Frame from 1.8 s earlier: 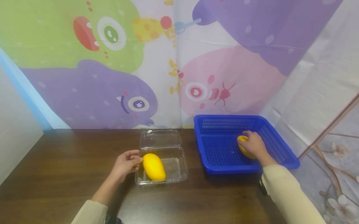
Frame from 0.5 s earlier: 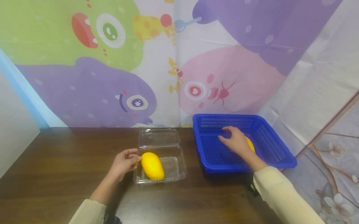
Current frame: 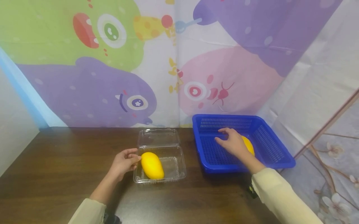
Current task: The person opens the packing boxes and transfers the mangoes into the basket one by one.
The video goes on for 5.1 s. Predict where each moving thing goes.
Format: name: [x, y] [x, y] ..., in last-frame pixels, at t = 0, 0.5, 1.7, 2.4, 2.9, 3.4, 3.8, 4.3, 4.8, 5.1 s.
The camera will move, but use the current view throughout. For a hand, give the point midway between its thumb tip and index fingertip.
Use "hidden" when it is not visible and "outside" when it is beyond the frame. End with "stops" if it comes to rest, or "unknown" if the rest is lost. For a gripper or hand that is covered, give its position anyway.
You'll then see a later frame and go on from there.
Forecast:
right hand: [214, 134] [211, 134] [206, 135] [201, 135] [197, 137] [191, 138] [186, 139] [180, 140] [174, 142] [171, 144]

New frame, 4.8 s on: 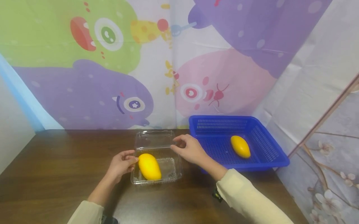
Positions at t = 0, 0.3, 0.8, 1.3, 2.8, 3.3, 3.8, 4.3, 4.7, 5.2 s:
right hand: [171, 142] [167, 145] [161, 150] [158, 155] [147, 157] [145, 159] [144, 161] [145, 161] [146, 160] [148, 159]

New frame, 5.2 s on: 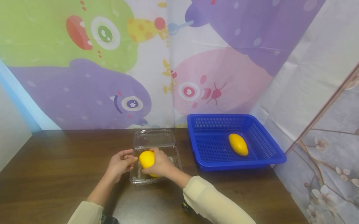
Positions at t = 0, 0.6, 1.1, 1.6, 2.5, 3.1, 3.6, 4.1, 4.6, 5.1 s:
yellow mango: [150, 163] [154, 160] [156, 157] [160, 153] [167, 146] [170, 145] [173, 143] [179, 140] [182, 138] [185, 137]
right hand: [147, 158] [150, 154] [152, 151] [155, 148] [162, 140] [165, 139] [168, 138] [173, 134] [176, 133] [180, 132]

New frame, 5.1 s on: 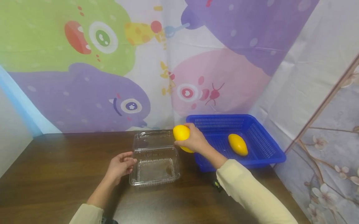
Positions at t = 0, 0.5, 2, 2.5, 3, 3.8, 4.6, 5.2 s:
yellow mango: [184, 138] [187, 138] [199, 137] [203, 138] [206, 141] [214, 143] [220, 145] [223, 145]
right hand: [179, 133] [182, 131] [194, 131] [197, 132] [201, 134] [208, 136] [214, 139] [217, 139]

